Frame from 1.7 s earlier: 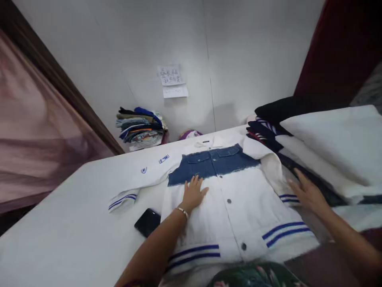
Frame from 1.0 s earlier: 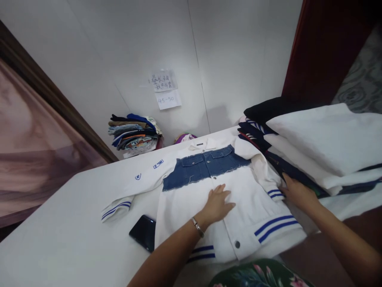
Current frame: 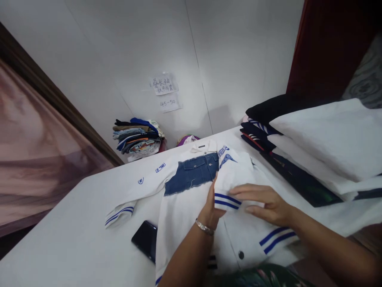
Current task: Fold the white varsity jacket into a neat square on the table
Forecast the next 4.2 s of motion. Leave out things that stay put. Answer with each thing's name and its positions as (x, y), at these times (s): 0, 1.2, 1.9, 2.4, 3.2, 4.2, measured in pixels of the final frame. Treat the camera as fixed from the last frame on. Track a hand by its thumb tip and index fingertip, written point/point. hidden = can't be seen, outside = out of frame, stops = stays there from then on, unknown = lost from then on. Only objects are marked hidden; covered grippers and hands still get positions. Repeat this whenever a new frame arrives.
white varsity jacket: (212, 191) (210, 197) (203, 202) (206, 201) stops
left hand: (217, 172)/(236, 174) (181, 108)/(184, 107) (166, 130)/(171, 131) (224, 179)/(221, 175) (214, 195)/(208, 188) (225, 211)/(212, 195)
right hand: (246, 208)/(234, 196) (235, 217)/(223, 202) (223, 219)/(217, 203) (229, 182)/(223, 182) (233, 182)/(225, 182) (234, 176)/(230, 162)

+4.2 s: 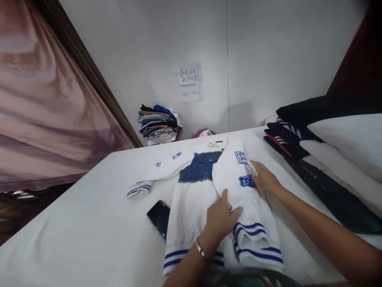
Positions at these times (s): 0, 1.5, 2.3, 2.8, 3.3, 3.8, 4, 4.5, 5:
left hand: (240, 210)/(227, 191) (249, 214)/(237, 194) (244, 216)/(237, 195) (250, 215)/(237, 194) (252, 215)/(237, 195) (252, 215)/(238, 195) (251, 213)/(239, 194) (245, 219)/(246, 222) (247, 237)/(246, 235)
right hand: (251, 177)/(250, 161) (232, 168)/(232, 161) (222, 155)/(225, 151) (225, 165)/(225, 158) (224, 177)/(223, 169) (242, 185)/(238, 179) (256, 216)/(249, 200) (270, 243)/(255, 227) (254, 212)/(242, 199)

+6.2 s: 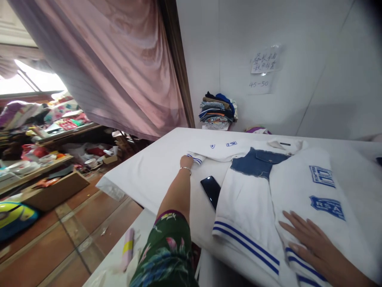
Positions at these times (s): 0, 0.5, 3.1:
white varsity jacket: (276, 191) (276, 193) (304, 202)
left hand: (195, 158)/(191, 158) (216, 115)/(224, 106) unknown
right hand: (292, 249)/(278, 224) (299, 236)/(288, 210) (284, 234)/(270, 215)

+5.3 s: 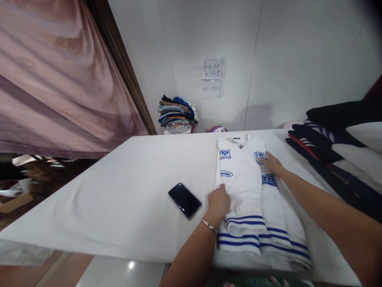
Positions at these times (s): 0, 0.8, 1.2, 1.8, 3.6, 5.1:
white varsity jacket: (251, 190) (254, 189) (256, 190) (250, 188) (242, 176) (241, 177)
left hand: (224, 193)/(223, 189) (225, 205)/(211, 194) (239, 213)/(234, 205) (232, 227)/(221, 199) (171, 169)/(175, 166) (162, 182)/(163, 181)
right hand: (257, 157)/(261, 151) (285, 209)/(274, 202) (279, 217)/(267, 212) (253, 225)/(243, 215) (316, 175)/(320, 176) (263, 221)/(254, 202)

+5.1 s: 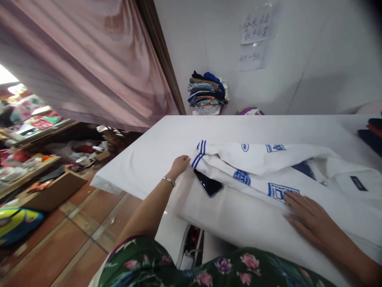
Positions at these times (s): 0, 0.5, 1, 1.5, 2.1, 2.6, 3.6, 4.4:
white varsity jacket: (272, 169) (272, 170) (276, 172) (274, 170) (268, 176) (272, 176) (266, 177) (269, 173)
left hand: (189, 159)/(190, 158) (192, 159)/(194, 156) (205, 169)/(211, 168) (221, 151)/(223, 150) (225, 141)/(224, 142) (230, 153)/(228, 153) (231, 149)/(227, 147) (242, 169)/(241, 171)
right hand: (289, 219)/(282, 198) (286, 216)/(280, 196) (286, 213)/(275, 197) (345, 164)/(334, 156) (308, 144)/(306, 142) (321, 162)/(322, 162) (299, 150)/(302, 150) (303, 168)/(294, 169)

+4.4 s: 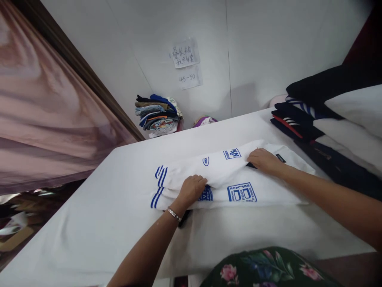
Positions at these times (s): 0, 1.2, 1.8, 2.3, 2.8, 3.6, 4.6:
left hand: (205, 184)/(206, 185) (223, 195)/(223, 184) (222, 191)/(223, 185) (230, 183)/(225, 177) (223, 183)/(226, 182) (228, 188)/(228, 186) (230, 188)/(230, 184)
right hand: (249, 162)/(244, 165) (282, 174)/(276, 171) (260, 171)/(251, 167) (247, 164)/(240, 163) (249, 165)/(242, 164) (253, 171)/(245, 171) (231, 167)/(229, 163)

